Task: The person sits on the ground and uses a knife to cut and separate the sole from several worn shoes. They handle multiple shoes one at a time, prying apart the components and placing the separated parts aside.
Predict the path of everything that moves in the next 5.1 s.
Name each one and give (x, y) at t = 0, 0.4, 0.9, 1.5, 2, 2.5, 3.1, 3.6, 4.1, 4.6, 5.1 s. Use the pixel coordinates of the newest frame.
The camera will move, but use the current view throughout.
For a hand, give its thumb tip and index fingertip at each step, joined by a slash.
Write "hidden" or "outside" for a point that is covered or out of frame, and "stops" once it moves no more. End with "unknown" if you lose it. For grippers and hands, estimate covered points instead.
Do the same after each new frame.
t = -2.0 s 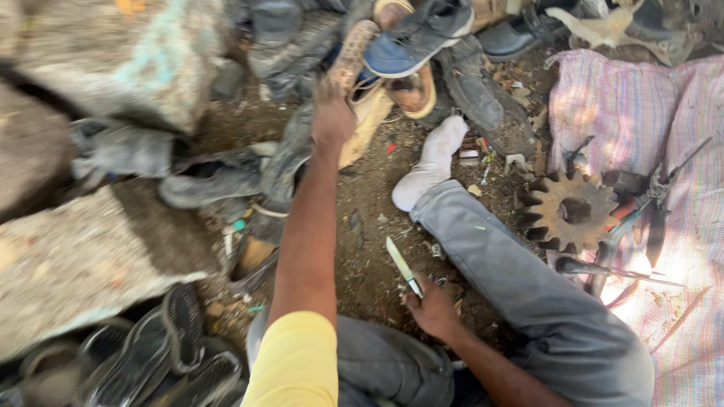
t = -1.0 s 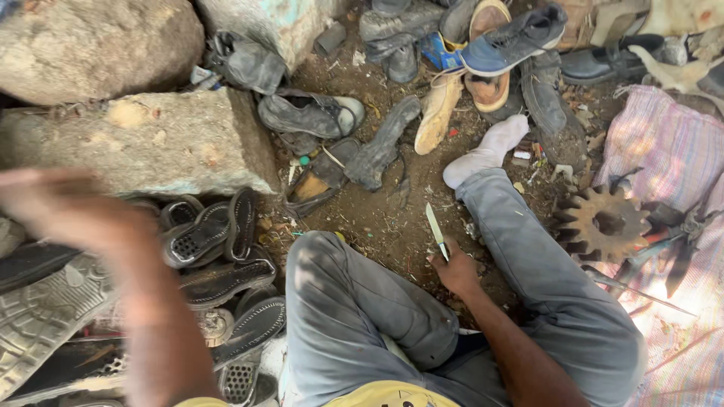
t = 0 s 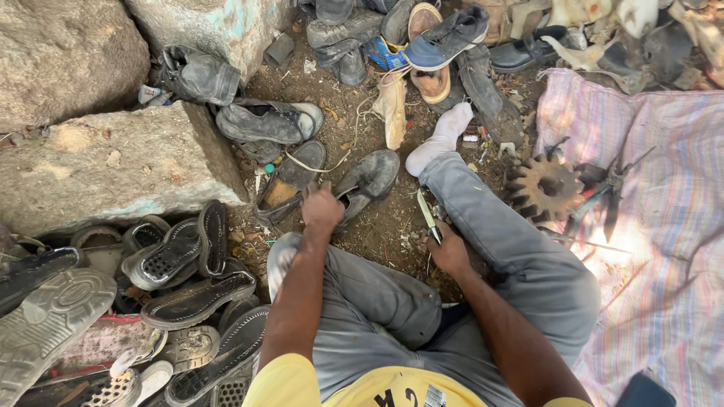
knife: (429, 217) (426, 229) (432, 221) (409, 224) (398, 219) (389, 214) (388, 214) (387, 221) (386, 244) (381, 248) (391, 255)
dusty grey-black leather shoe (upper): (362, 187) (361, 188) (400, 202) (399, 195) (396, 191) (397, 193) (397, 194) (400, 193) (401, 199) (405, 196) (415, 200)
left hand: (341, 200)/(332, 189) (354, 211)/(346, 206) (380, 220)/(380, 217) (381, 218)/(380, 217) (378, 221)/(380, 218) (375, 214)/(374, 216) (379, 209)/(374, 207) (380, 207)/(375, 205) (384, 206)/(380, 203) (387, 212)/(387, 211) (396, 214)/(397, 215)
right hand: (427, 239)/(429, 228) (427, 246)/(431, 235) (430, 246)/(438, 226) (424, 247)/(425, 231) (390, 225)/(395, 218) (394, 239)/(400, 217) (394, 232)/(398, 223) (387, 234)/(389, 226) (383, 250)/(388, 248) (379, 263)/(381, 263) (387, 249)/(385, 257)

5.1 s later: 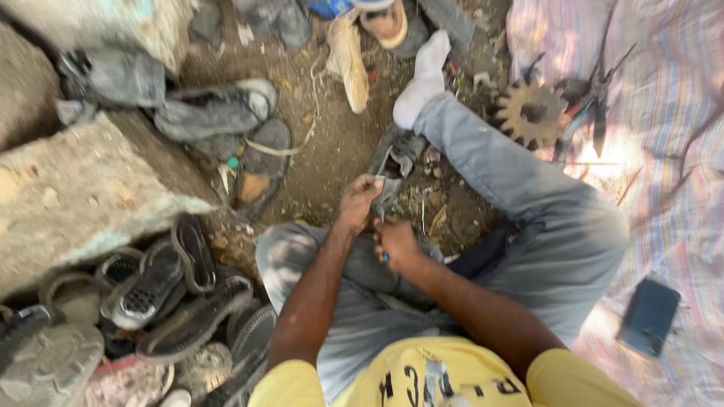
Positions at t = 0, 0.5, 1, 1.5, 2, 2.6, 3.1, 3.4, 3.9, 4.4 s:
knife: (381, 228) (381, 232) (371, 224) (389, 238) (416, 251) (392, 187) (389, 198) (383, 196) (374, 201) (373, 187)
dusty grey-black leather shoe (upper): (395, 164) (397, 170) (391, 169) (401, 174) (403, 182) (338, 152) (338, 146) (337, 148) (335, 146) (332, 141)
left hand: (378, 184)/(379, 184) (373, 183)/(374, 185) (359, 176)/(363, 177) (370, 209)/(386, 208) (402, 239)/(400, 238) (383, 175)/(377, 169) (380, 170)/(373, 170) (375, 169)/(373, 162) (364, 160)/(361, 153) (365, 144)/(362, 137)
right hand: (376, 223)/(376, 232) (371, 239)/(373, 247) (363, 238)/(363, 244) (386, 247)/(384, 251) (417, 264)/(423, 270) (394, 198)/(398, 194) (388, 216)/(393, 203) (383, 214)/(386, 200) (373, 219)/(378, 206) (371, 202)/(375, 195)

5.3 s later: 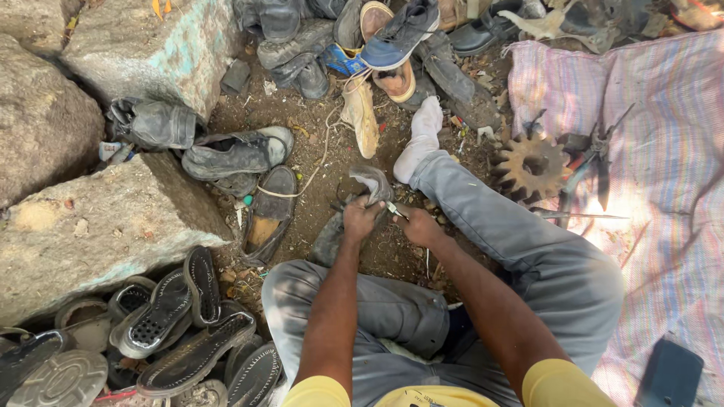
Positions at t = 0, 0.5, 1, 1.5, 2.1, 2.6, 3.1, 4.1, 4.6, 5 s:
knife: (395, 210) (385, 209) (373, 221) (378, 228) (373, 225) (376, 255) (391, 252) (388, 225) stops
dusty grey-black leather shoe (upper): (353, 210) (349, 206) (344, 206) (344, 206) (341, 207) (342, 206) (360, 205) (351, 193) (361, 186) (357, 182)
left hand: (382, 202)/(378, 199) (370, 194)/(370, 195) (362, 194)/(361, 193) (352, 189)/(351, 188) (344, 189)/(341, 185) (363, 195)/(350, 193) (380, 223)/(369, 230) (370, 202)/(365, 214) (379, 208)/(371, 216) (374, 204)/(365, 215)
right hand: (395, 219)/(393, 206) (385, 221)/(390, 212) (377, 230)/(381, 219) (380, 238)/(384, 230) (376, 242)/(381, 232) (384, 276)/(386, 261) (391, 266)/(392, 252) (390, 239)/(395, 234) (392, 245)/(395, 230) (394, 244)/(395, 226)

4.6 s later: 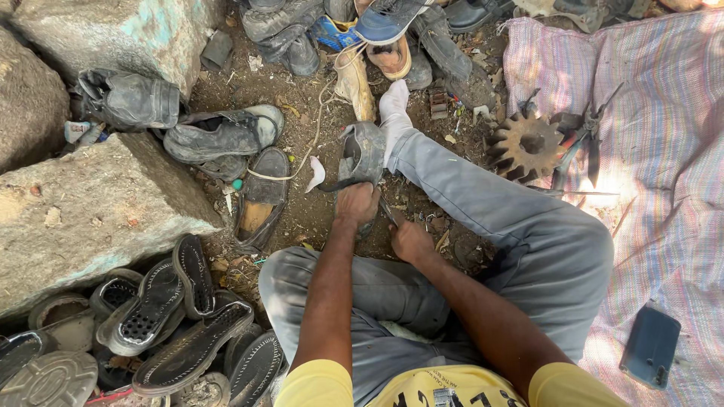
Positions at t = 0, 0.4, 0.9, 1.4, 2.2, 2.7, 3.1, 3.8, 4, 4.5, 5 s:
dusty grey-black leather shoe (upper): (360, 166) (355, 162) (352, 165) (344, 172) (365, 159) (357, 159) (363, 165) (363, 166) (358, 166) (357, 166) (352, 171)
dark shoe sole: hidden hidden hidden hidden (379, 192) (381, 184) (388, 185) (388, 177) stops
left hand: (378, 188)/(369, 197) (373, 184)/(364, 195) (370, 181)/(362, 194) (368, 182)/(358, 196) (378, 182)/(368, 190) (375, 179)/(367, 194) (384, 181)/(376, 193) (386, 191)/(376, 201) (386, 191)/(378, 205) (386, 191)/(381, 201) (386, 190)/(382, 207)
right hand: (392, 226)/(394, 211) (394, 225)/(394, 207) (391, 228)/(392, 215) (393, 239)/(390, 217) (385, 227)/(389, 215) (391, 234)/(395, 219) (401, 229)/(405, 210) (396, 234)/(395, 228) (396, 229)/(392, 229) (396, 229)/(390, 230) (398, 239)/(405, 224)

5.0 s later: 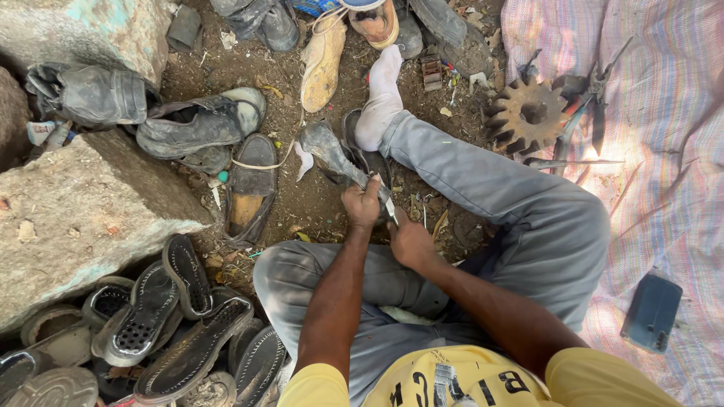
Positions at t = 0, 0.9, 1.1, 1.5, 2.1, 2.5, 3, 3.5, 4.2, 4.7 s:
knife: (391, 210) (396, 246) (421, 227) (405, 215) (393, 226) (378, 207) (381, 214) (377, 238) (406, 215) (423, 194)
dusty grey-black leather shoe (upper): (339, 162) (352, 177) (347, 182) (341, 178) (338, 189) (329, 189) (327, 191) (327, 194) (338, 190) (357, 174)
left hand: (376, 180)/(372, 197) (362, 187)/(361, 186) (364, 191)/(361, 197) (376, 194)/(376, 169) (370, 212)/(372, 210) (361, 216)/(367, 210) (363, 210)/(363, 204) (351, 201)/(351, 194) (381, 194)/(383, 189) (391, 185)/(397, 178)
right hand: (390, 230)/(397, 214) (408, 275)/(414, 254) (422, 255)/(428, 231) (402, 230)/(405, 205) (398, 248)/(397, 220) (385, 229)/(383, 201) (387, 235)/(386, 207) (390, 271)/(386, 244) (410, 239)/(411, 213) (425, 215)/(425, 190)

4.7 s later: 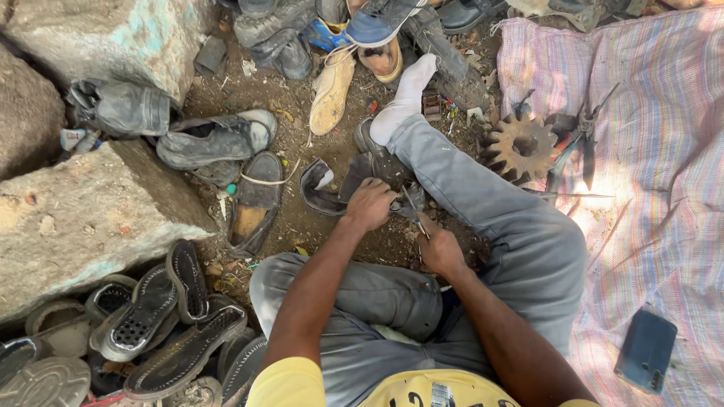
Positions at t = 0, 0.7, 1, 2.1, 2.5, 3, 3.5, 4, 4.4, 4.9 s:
knife: (416, 215) (391, 205) (392, 224) hidden hidden (379, 181) (381, 189) (395, 204) (424, 225) (421, 239)
dusty grey-black leather shoe (upper): (355, 193) (351, 197) (345, 191) (356, 198) (351, 198) (346, 199) (345, 198) (338, 200) (327, 201) (314, 191)
left hand: (387, 206)/(392, 199) (362, 212)/(376, 205) (353, 223)/(370, 210) (365, 156)/(357, 161) (362, 158)/(355, 165) (353, 159)/(347, 164) (346, 159)/(340, 161) (329, 161)/(324, 166) (306, 162)/(301, 167) (285, 158)/(281, 164)
right hand: (418, 235)/(418, 211) (396, 245)/(399, 211) (401, 258)/(400, 225) (383, 172)/(378, 151) (387, 177)/(374, 157) (390, 195)/(381, 174) (406, 214)/(391, 187) (419, 231)/(404, 203) (433, 249)/(429, 225) (432, 256)/(420, 229)

